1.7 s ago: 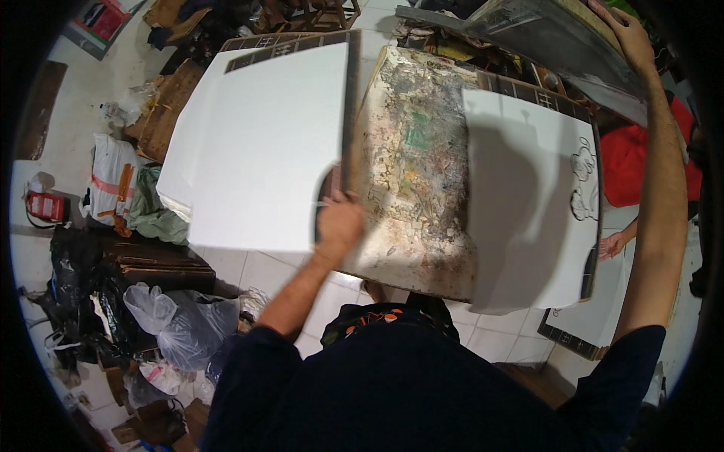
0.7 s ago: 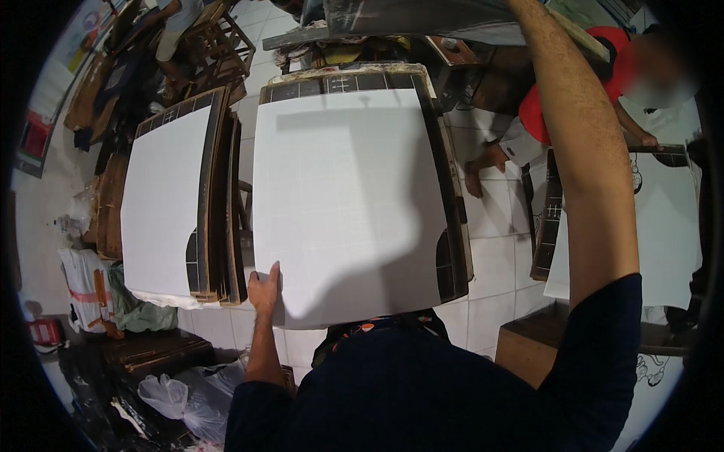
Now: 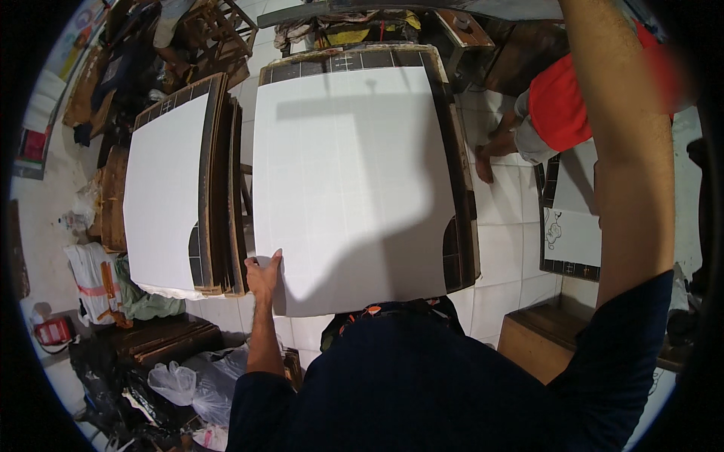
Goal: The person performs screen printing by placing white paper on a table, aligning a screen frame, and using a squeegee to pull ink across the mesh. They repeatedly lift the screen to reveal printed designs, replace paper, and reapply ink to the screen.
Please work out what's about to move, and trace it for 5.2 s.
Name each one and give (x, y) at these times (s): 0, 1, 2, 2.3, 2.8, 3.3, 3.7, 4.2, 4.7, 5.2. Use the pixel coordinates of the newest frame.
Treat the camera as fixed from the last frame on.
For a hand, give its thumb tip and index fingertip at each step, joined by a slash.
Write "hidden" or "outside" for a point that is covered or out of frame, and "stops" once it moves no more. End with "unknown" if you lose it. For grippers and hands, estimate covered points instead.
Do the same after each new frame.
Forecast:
wooden screen printing frame: (475, 6) (440, 140) (431, 142) (429, 142) (436, 138) (441, 138) (434, 139) (438, 137) (466, 79) (486, 23)
wooden squeegee: hidden (420, 182) (406, 107) (400, 85) (422, 204) (423, 186) (407, 89) (423, 190) (450, 52) hidden
white sheet with dark border: (356, 186) (321, 198) stops
left hand: (281, 252)/(254, 260) (375, 215)/(344, 212) (387, 241)/(350, 210) (385, 240)/(350, 208) (386, 225)/(350, 199) (376, 225)/(342, 193) (373, 234)/(343, 202) (376, 231)/(349, 200) (354, 134)/(287, 84) (216, 279)/(207, 268)
right hand: outside (409, 188)/(419, 174) (411, 114)/(404, 102) (403, 90)/(398, 77) (428, 213)/(421, 201) (423, 190)/(422, 179) (404, 96)/(402, 83) (432, 200)/(425, 186) (435, 65)/(476, 31) outside

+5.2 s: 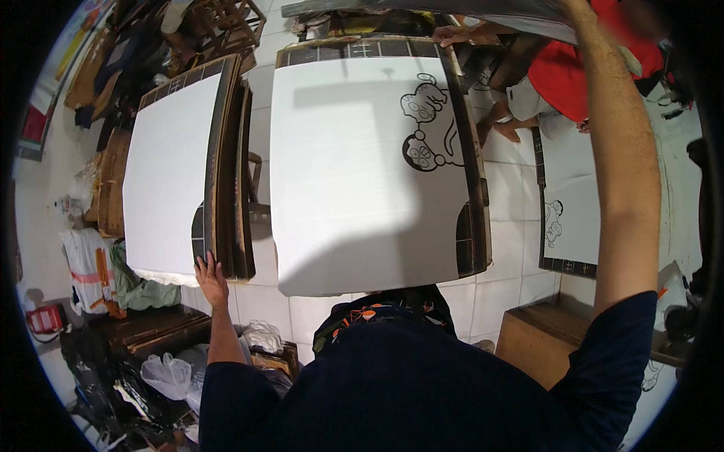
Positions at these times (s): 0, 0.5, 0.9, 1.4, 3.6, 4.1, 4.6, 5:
wooden screen printing frame: (509, 14) outside outside outside hidden hidden (533, 15) (462, 119)
white sheet with dark border: (173, 175) (180, 176) (246, 210) (302, 196) hidden (319, 189) stops
left hand: (218, 264)/(208, 252) (213, 258)/(209, 222) (332, 268)/(316, 243) (232, 286)/(240, 301) unknown

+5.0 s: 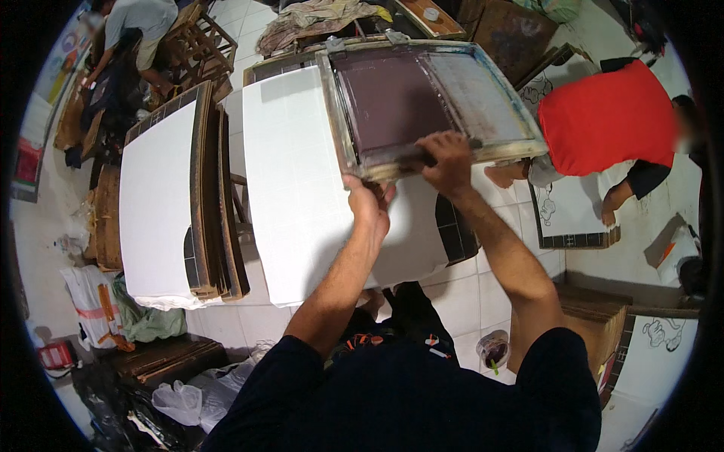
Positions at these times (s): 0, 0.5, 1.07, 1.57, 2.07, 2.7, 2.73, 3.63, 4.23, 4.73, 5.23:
wooden screen printing frame: (428, 104) (438, 134) (432, 105) stops
wooden squeegee: (421, 153) (415, 181) (418, 170) stops
round plastic ink bucket: (493, 349) (493, 349) (493, 349) (493, 349) (492, 352) (521, 335) (526, 334) (491, 101) (424, 66) (343, 84) (322, 102)
green-handled spatula: (493, 364) (493, 364) (493, 364) (497, 361) (495, 356) (539, 339) (547, 336) (489, 111) (442, 88) (459, 83) (411, 148)
left hand: (343, 173)/(366, 165) (398, 260)/(395, 276) (463, 315)/(454, 317) (490, 335)/(484, 329) (484, 343)/(485, 337) (496, 333)/(493, 328) (498, 333)/(495, 327) (458, 114)/(446, 118) (393, 90)/(383, 99) (310, 123)/(303, 133) (288, 148)/(283, 162)
right hand: (407, 164)/(419, 139) (394, 202)/(401, 184) (465, 399)/(464, 400) (488, 363)/(491, 367) (485, 358)/(487, 359) (527, 347)/(530, 348) (534, 343)/(537, 344) (508, 102)/(509, 111) (458, 72)/(468, 92) (480, 67)/(488, 86) (437, 146)/(438, 145)

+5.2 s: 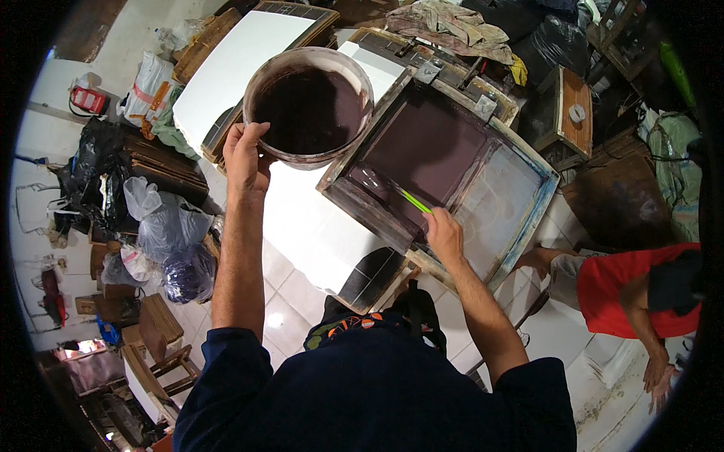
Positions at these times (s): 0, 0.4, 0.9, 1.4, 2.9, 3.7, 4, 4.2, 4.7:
wooden screen printing frame: (443, 175) (443, 175) (443, 175) (443, 175) (443, 175) (443, 175) (443, 175) (429, 173) (430, 163)
wooden squeegee: (371, 217) (371, 217) (371, 217) (371, 217) (371, 217) (371, 217) (389, 199) (398, 193) (446, 127)
round plastic ink bucket: (308, 107) (316, 109) (343, 108) (388, 202) (361, 383) stops
green-handled spatula: (407, 197) (440, 231) (466, 222) (444, 216) (361, 369) hidden hidden hidden hidden
left hand: (264, 123)/(254, 129) (273, 121)/(265, 127) (306, 101)/(290, 105) (361, 165)/(343, 160) (304, 283)/(304, 273) (300, 314)/(305, 312) (334, 209)/(322, 166) (349, 217)/(342, 165) (343, 220)/(335, 170)
right hand: (429, 216)/(430, 216) (456, 249)/(459, 249) (487, 237)/(486, 248) (446, 226)/(473, 227) (347, 378)/(344, 376) (389, 288)/(403, 283) (388, 208)/(397, 196) (398, 202)/(408, 190) (442, 136)/(452, 125)

